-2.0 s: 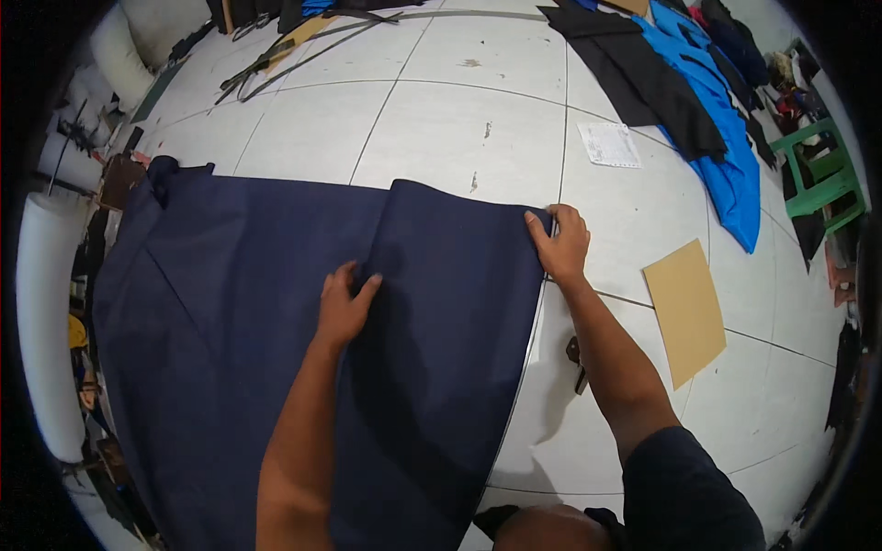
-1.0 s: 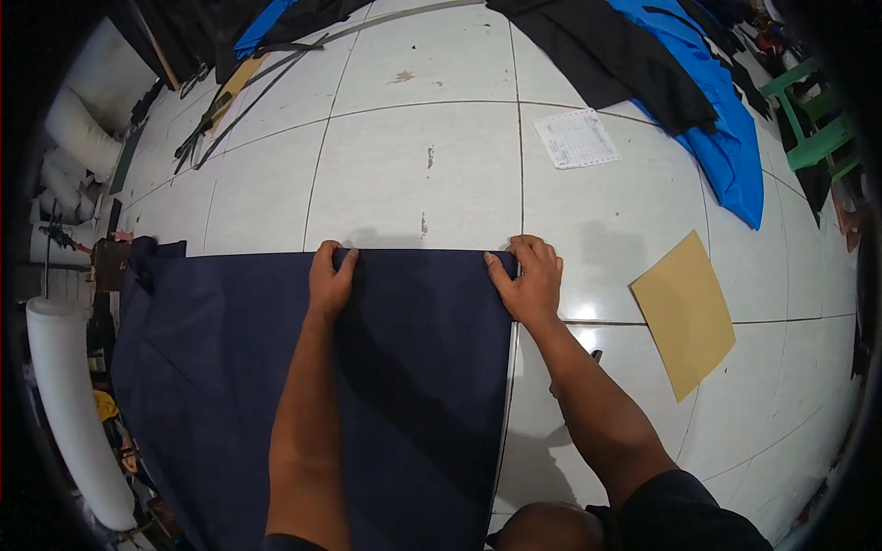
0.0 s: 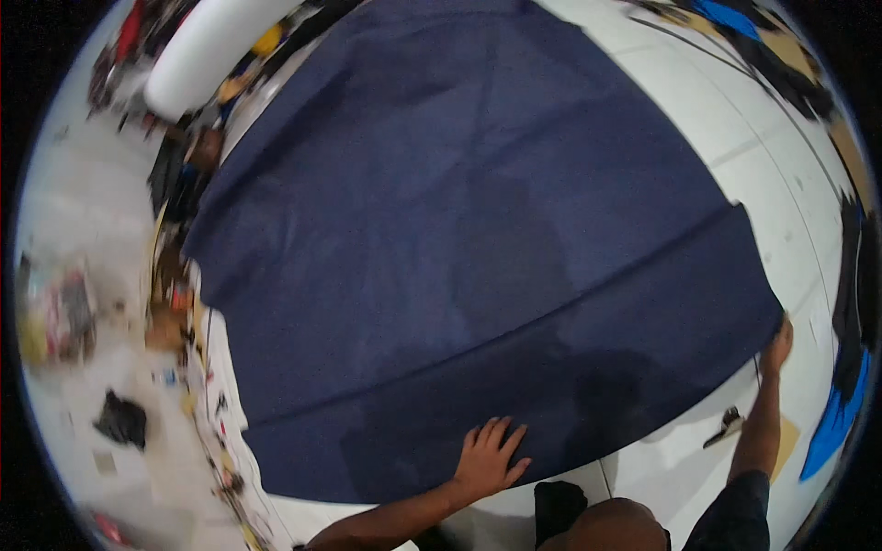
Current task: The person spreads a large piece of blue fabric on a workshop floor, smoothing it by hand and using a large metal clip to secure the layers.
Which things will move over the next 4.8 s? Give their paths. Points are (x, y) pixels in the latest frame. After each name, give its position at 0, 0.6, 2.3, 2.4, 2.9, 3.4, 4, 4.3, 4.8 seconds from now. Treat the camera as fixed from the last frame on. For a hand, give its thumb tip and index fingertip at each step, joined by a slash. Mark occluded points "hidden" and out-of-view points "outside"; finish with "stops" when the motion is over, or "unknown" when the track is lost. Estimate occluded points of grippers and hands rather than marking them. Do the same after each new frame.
large navy blue fabric sheet: (462, 255) (462, 255) (462, 255) (423, 258) (430, 296) (414, 240) (405, 222) (412, 219) (401, 254)
large metal bulldog clip: (725, 426) (704, 457) (649, 413) (646, 406) (672, 429) (531, 264) (531, 264) (491, 231) (542, 244)
left hand: (533, 453)/(526, 420) (536, 435)/(547, 404) (352, 520)/(359, 512) (328, 520)/(359, 511) (328, 504)/(345, 502) (308, 418)/(301, 413) (313, 442)/(314, 447) (315, 436)/(326, 431) (315, 469)/(324, 465)
right hand: (786, 316)/(793, 309) (705, 449)/(724, 434) (684, 379)/(683, 381) (692, 374)/(690, 376) (728, 380)/(725, 374) (593, 311)/(602, 289) (599, 320)/(623, 323) (639, 281)/(635, 283) (700, 250)/(713, 230)

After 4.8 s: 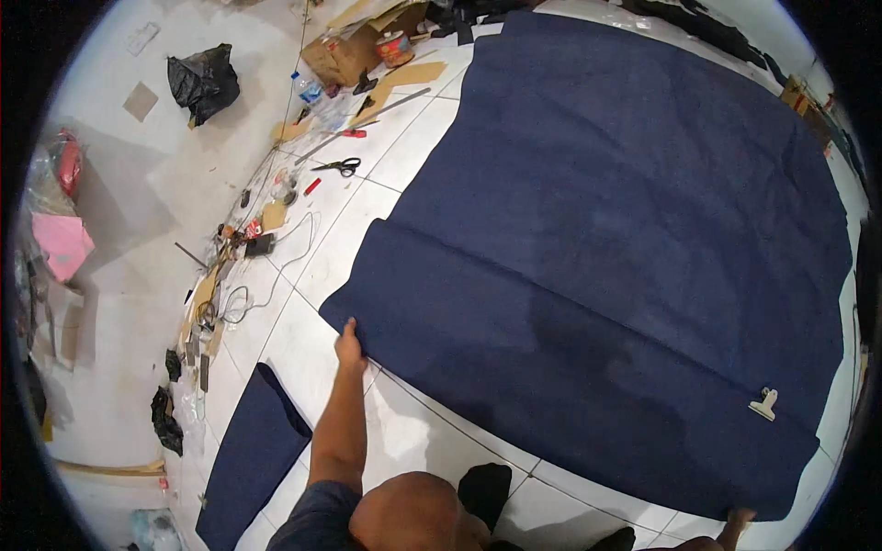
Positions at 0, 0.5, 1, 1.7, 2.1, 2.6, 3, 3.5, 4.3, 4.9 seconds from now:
large navy blue fabric sheet: (620, 255) (592, 252) (586, 262) (672, 268) (717, 307) (713, 313) (715, 319) (707, 316) (659, 300) (659, 300)
large metal bulldog clip: (765, 405) (752, 415) (752, 415) (752, 415) (752, 415) (752, 415) (752, 415) (752, 415) (721, 418) outside
left hand: (347, 321)/(355, 324) (319, 304)/(319, 312) (301, 313)/(293, 319) (495, 414)/(484, 374) (485, 375)/(477, 333) (618, 335)/(615, 328) (605, 350)/(612, 340) (597, 360)/(622, 346) (613, 380)/(639, 357) (622, 381)/(632, 377)
right hand: (747, 481)/(758, 478) (728, 390)/(735, 375) (717, 408)/(731, 385) (692, 496)/(712, 492) (727, 515)/(728, 532) (747, 521)/(743, 532) (758, 510)/(761, 517) (776, 448)/(783, 453) (739, 387)/(737, 393) outside

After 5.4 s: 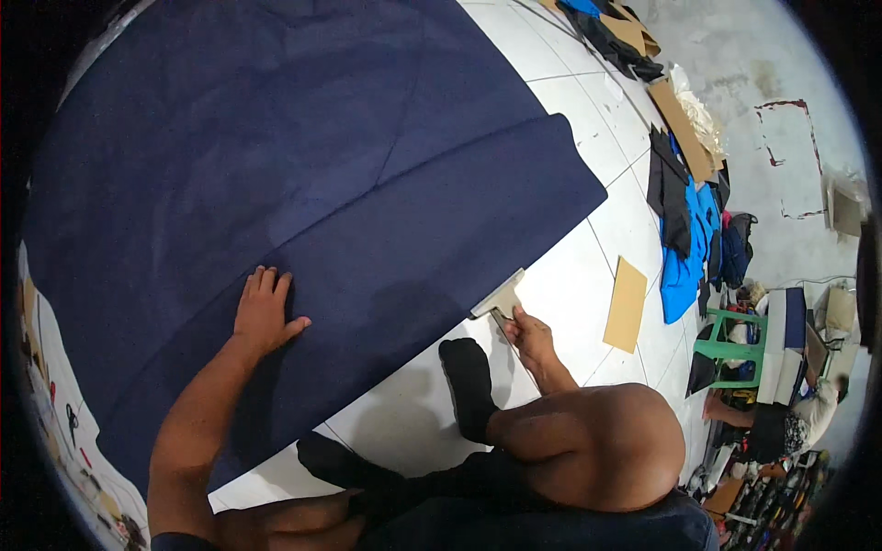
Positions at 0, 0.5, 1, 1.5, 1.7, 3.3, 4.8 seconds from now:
large navy blue fabric sheet: (276, 179) (276, 179) (237, 204) (244, 203) (233, 167) (211, 206) (278, 165)
large metal bulldog clip: (499, 299) (504, 288) (505, 288) (575, 235) (515, 110) (406, 127) (406, 127)
left hand: (305, 318)/(285, 270) (244, 372)/(231, 362) (221, 483)/(231, 480) (163, 511)/(165, 493) (85, 432)/(91, 426) (169, 483)/(178, 480) (248, 424)/(214, 421)
right hand: (520, 305)/(511, 318) (538, 272)/(532, 282) (529, 253)/(529, 259) (584, 183)/(580, 186) (537, 88)/(555, 88) (536, 165)/(543, 150) (461, 232)/(477, 202)

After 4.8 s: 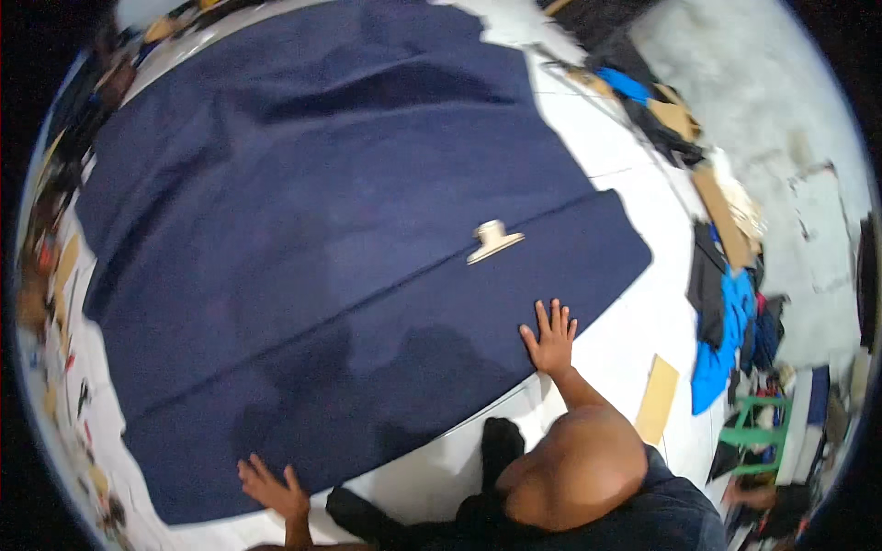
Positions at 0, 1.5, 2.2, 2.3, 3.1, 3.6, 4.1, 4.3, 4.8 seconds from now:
large navy blue fabric sheet: (338, 234) (338, 234) (338, 234) (338, 234) (542, 196) (561, 201) (557, 201) (514, 195) (325, 229)
large metal bulldog clip: (493, 241) (483, 260) (591, 347) (584, 368) (592, 383) stops
left hand: (284, 465)/(250, 454) (391, 312)/(392, 278) (378, 310)/(380, 282) (377, 308)/(379, 278) (588, 206)/(580, 196) (595, 207)/(587, 200) (592, 222)/(592, 198) (548, 285)/(547, 258) (483, 380)/(474, 357)
right hand: (521, 330)/(538, 304) (449, 245)/(456, 225) (593, 320)/(591, 335) (592, 340)/(591, 353) (632, 281)/(636, 287) (632, 283)/(637, 289) (631, 286)/(637, 291) (631, 285)/(637, 291) (642, 325)/(646, 317)

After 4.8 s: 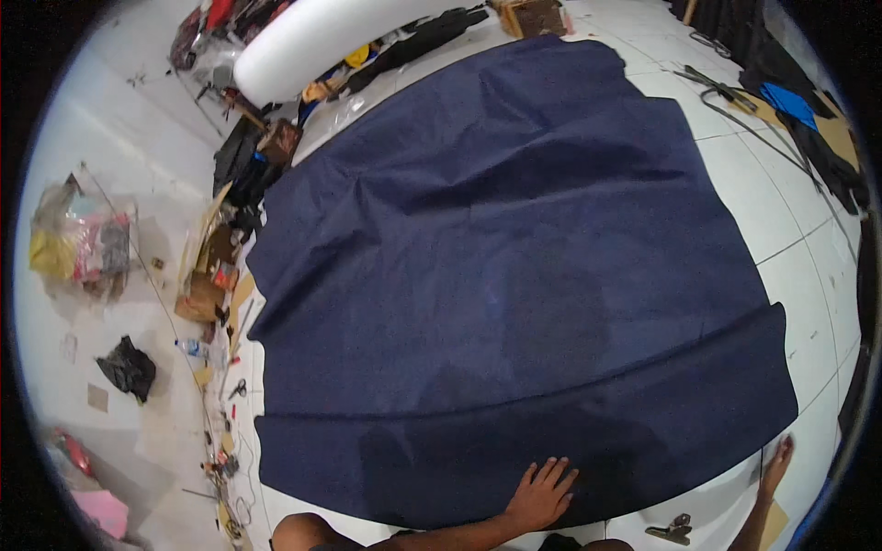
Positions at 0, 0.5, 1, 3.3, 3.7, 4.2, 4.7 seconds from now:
large navy blue fabric sheet: (510, 289) (510, 289) (510, 289) (510, 289) (394, 303) (401, 331) (409, 353)
large metal bulldog clip: (673, 530) (646, 533) (620, 522) (579, 299) (564, 298) (614, 333) (604, 342)
left hand: (572, 492)/(575, 466) (568, 493)/(579, 471) (561, 478)/(575, 454) (394, 451)/(376, 429) (328, 439)/(338, 440) (310, 465)/(322, 466) (279, 466)/(291, 464)
right hand: (778, 450)/(788, 438) (667, 522)/(686, 509) (653, 522)/(647, 525) (604, 423)/(620, 400) (682, 377)/(673, 378) (729, 385)/(742, 375) (597, 339)/(595, 323)

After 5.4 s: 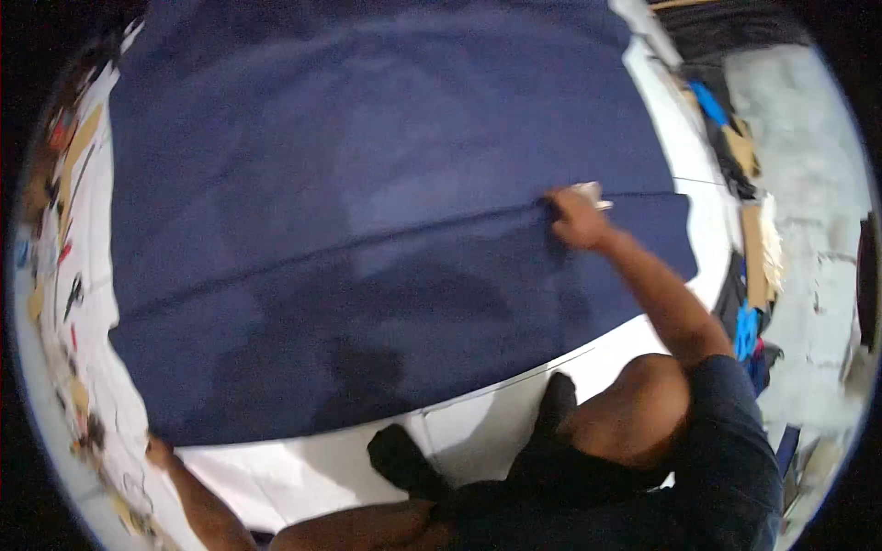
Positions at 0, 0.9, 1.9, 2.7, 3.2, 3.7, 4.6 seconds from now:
large navy blue fabric sheet: (386, 193) (510, 133) (510, 133) (510, 133) (510, 133) (452, 153) (423, 128)
large metal bulldog clip: (591, 196) (591, 196) (557, 204) (608, 368) (596, 324) stops
left hand: (150, 418)/(155, 434) (313, 390)/(271, 372) (322, 387)/(260, 341) (319, 385)/(264, 340) (313, 388)/(267, 351) (250, 421)/(268, 424) (228, 311)/(216, 307)
right hand: (558, 220)/(550, 194) (642, 281)/(653, 284) (547, 171)/(554, 164) (626, 356)/(614, 364) (611, 339)/(599, 343) (634, 306)/(628, 311) (632, 236)/(655, 220)

